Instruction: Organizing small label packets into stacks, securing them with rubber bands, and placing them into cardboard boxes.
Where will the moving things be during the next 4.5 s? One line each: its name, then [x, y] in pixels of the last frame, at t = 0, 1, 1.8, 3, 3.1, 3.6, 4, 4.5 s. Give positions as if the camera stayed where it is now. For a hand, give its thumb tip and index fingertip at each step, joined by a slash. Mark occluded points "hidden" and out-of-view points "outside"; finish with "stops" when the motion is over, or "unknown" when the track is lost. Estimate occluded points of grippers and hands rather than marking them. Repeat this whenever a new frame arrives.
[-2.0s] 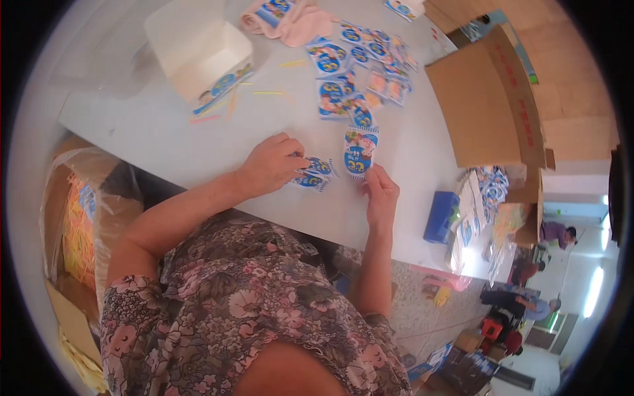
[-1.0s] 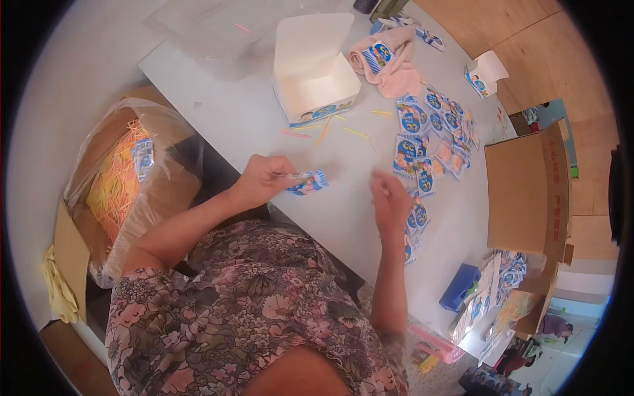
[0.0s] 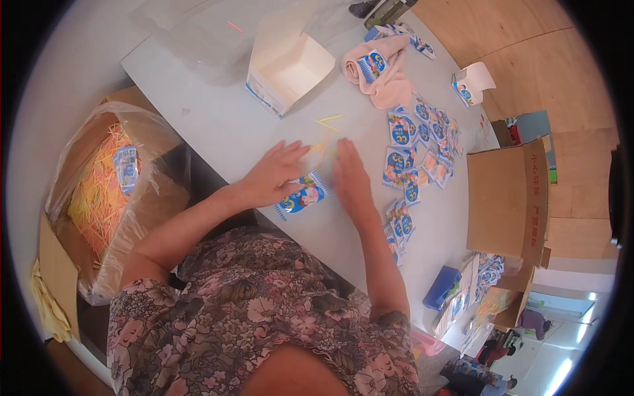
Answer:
blue and white candy packet: [302, 196] [292, 215] [289, 184] [308, 199] [308, 200] [304, 193] [287, 184] [292, 188]
small bunch of yellow candy sticks: [330, 123] [330, 123] [325, 119] [341, 200] [331, 203] hidden hidden hidden
bunch of orange and yellow candy sticks: [319, 148] [319, 148] [319, 148] [319, 148] [319, 148] [319, 148] [334, 151] [347, 142]
left hand: [298, 186]/[293, 178] [283, 209]/[283, 203] [284, 184]/[293, 178] [301, 202]/[308, 198] [303, 202]/[309, 199] [293, 196]/[299, 190] [276, 189]/[279, 185] [280, 189]/[286, 186]
right hand: [341, 162]/[349, 144] [324, 191]/[323, 166] [333, 120]/[330, 116] [338, 198]/[338, 191] [333, 203]/[335, 192] [331, 195]/[332, 186] [346, 153]/[336, 141] [352, 147]/[352, 147]

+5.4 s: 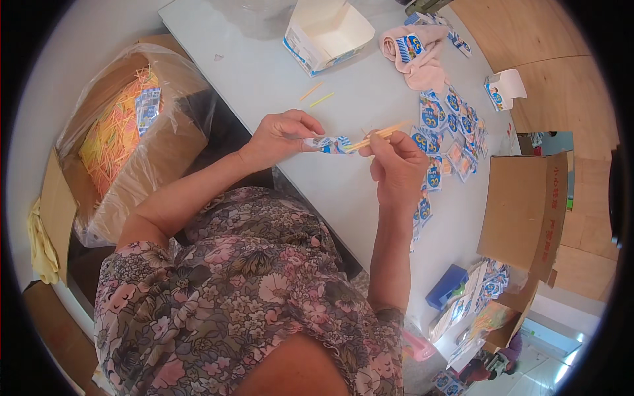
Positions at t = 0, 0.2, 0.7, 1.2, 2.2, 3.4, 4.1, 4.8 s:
blue and white candy packet: [329, 146] [331, 146] [332, 146] [336, 142] [324, 135] [327, 126] [308, 115] [311, 117]
bunch of orange and yellow candy sticks: [372, 139] [378, 137] [368, 135] [362, 143] [385, 133] [363, 130] [372, 119] [347, 115]
left hand: [311, 148]/[318, 141] [311, 149]/[319, 141] [315, 149]/[322, 142] [322, 143]/[328, 138] [308, 136]/[317, 130] [312, 126]/[320, 125] [291, 119]/[299, 117] [297, 119]/[305, 119]
right hand: [374, 135]/[373, 133] [380, 134]/[378, 132] [367, 137]/[371, 133] [359, 149]/[366, 135] [384, 138]/[388, 129] [373, 131]/[371, 124] [373, 119]/[378, 108] [356, 118]/[362, 111]

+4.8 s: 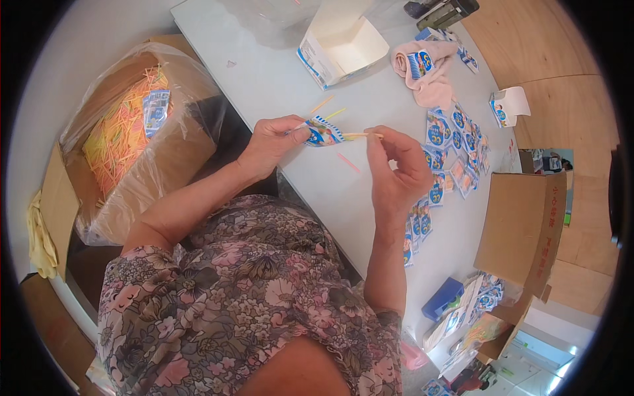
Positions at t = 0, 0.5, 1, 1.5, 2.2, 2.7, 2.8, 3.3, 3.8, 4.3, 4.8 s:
blue and white candy packet: [322, 132] [317, 125] [309, 126] [315, 132] [295, 108] [283, 109] [286, 110] [298, 117] [305, 120] [312, 124] [319, 134]
bunch of orange and yellow candy sticks: [361, 136] [347, 128] [342, 129] hidden hidden hidden hidden hidden hidden hidden hidden
single pink candy stick: [349, 162] [349, 162] [360, 158] [352, 124] hidden hidden hidden hidden hidden hidden hidden
pair of orange and yellow candy sticks: [329, 109] [329, 109] [329, 109] [329, 109] [329, 109] [319, 114] [330, 115] [341, 105] [351, 112] [344, 117] hidden
left hand: [309, 134]/[316, 133] [301, 128]/[310, 128] [295, 128]/[302, 124] [300, 129]/[309, 130] [279, 113]/[290, 112] [264, 108]/[276, 105] [268, 110]/[279, 107] [281, 119]/[290, 114] [288, 120]/[298, 118] [297, 123]/[307, 125] [305, 121]/[314, 126]
right hand: [368, 139]/[375, 132] [365, 132]/[362, 124] [353, 156]/[355, 152] [367, 126]/[375, 120] [353, 118]/[352, 99] [333, 117]/[329, 116] [342, 117]/[340, 117] [345, 110]/[347, 103] [348, 118]/[354, 113] [335, 126]/[342, 116] [340, 120]/[342, 90]

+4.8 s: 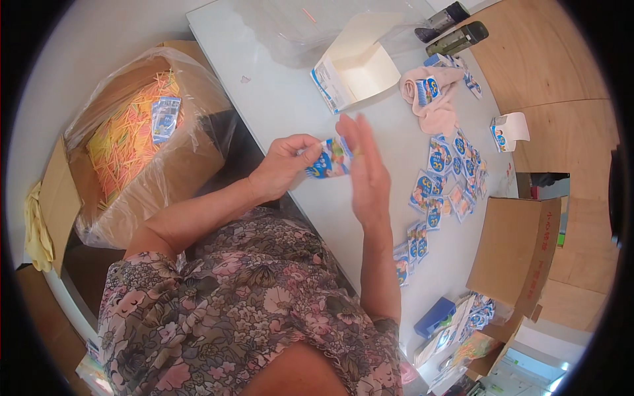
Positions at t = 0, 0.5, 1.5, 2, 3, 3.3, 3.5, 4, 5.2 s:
blue and white candy packet: [329, 158] [332, 172] [336, 187] [368, 179] [371, 174] [359, 177] [344, 178] [185, 139] [328, 168]
small bunch of pink candy sticks: hidden hidden hidden hidden hidden hidden [164, 115] [169, 107] [149, 72]
left hand: [316, 145]/[325, 150] [317, 179]/[326, 171] [317, 179]/[337, 176] [348, 188]/[355, 180] [163, 105]/[162, 102] [145, 134]/[143, 130] [169, 129]/[168, 119] [170, 118]/[173, 117] [156, 72]/[152, 80]
right hand: [353, 150]/[357, 121] [355, 162]/[356, 155] [348, 196]/[362, 170] [367, 174]/[372, 167] [378, 175]/[386, 164] [370, 180]/[376, 168] [356, 177]/[361, 163] [214, 139]/[216, 127] [345, 170]/[350, 158]

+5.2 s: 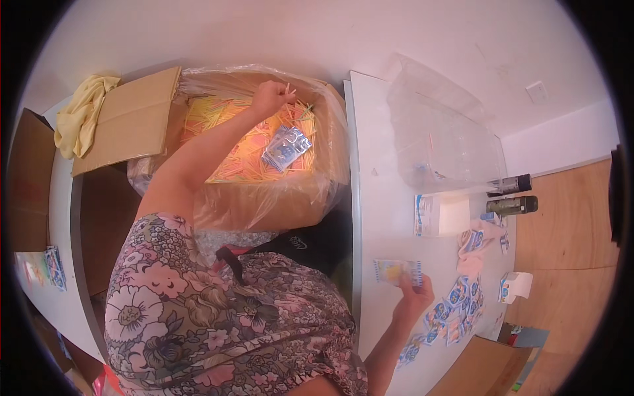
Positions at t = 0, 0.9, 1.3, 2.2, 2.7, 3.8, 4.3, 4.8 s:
blue and white candy packet: [398, 271] [429, 314] [429, 314] [429, 314] [429, 314] [409, 311] [408, 317] [411, 328]
small bunch of pink candy sticks: [289, 90] [414, 304] [409, 317] [396, 327] [408, 318] [384, 329] [391, 330] [381, 332]
left hand: [296, 96]/[286, 98] [421, 305]/[416, 308] [412, 320]/[406, 321] [391, 330]/[381, 331] [400, 326]/[394, 329] [390, 300]/[400, 291] [389, 305]/[390, 304] [387, 318]/[396, 317]
right hand: [403, 276]/[410, 269] [402, 324]/[401, 319] [400, 331]/[401, 328] [394, 331]/[401, 325] [382, 324]/[420, 315] [392, 319]/[390, 325] [393, 328]/[393, 334] [389, 322]/[389, 328]

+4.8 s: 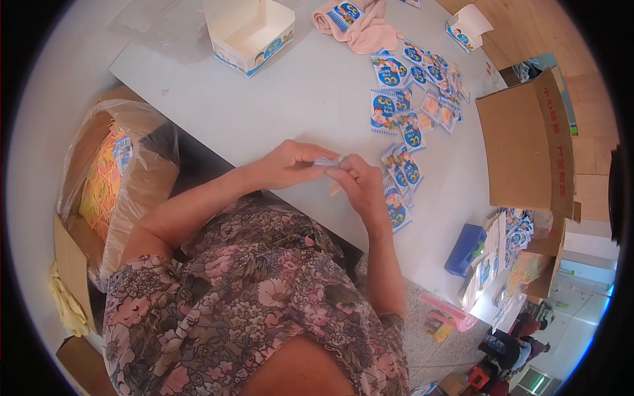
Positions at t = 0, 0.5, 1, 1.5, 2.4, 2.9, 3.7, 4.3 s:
blue and white candy packet: [327, 161] [321, 179] [330, 162] [337, 177] [338, 179] [350, 178] [344, 171] [339, 171]
small bunch of pink candy sticks: [336, 188] [346, 189] [357, 189] [370, 190] [363, 165] [348, 159] [392, 165] [373, 179]
left hand: [320, 171]/[333, 159] [323, 186]/[335, 172] [323, 168]/[327, 161] [323, 183]/[327, 170] [322, 186]/[326, 174] [336, 192]/[348, 180] [329, 184]/[337, 173] [326, 183]/[335, 173]
right hand: [330, 171]/[342, 175] [330, 177]/[337, 181] [342, 176]/[359, 183] [378, 156]/[377, 173] [362, 131]/[367, 146] [348, 145]/[351, 154] [400, 160]/[401, 158] [375, 183]/[380, 177]

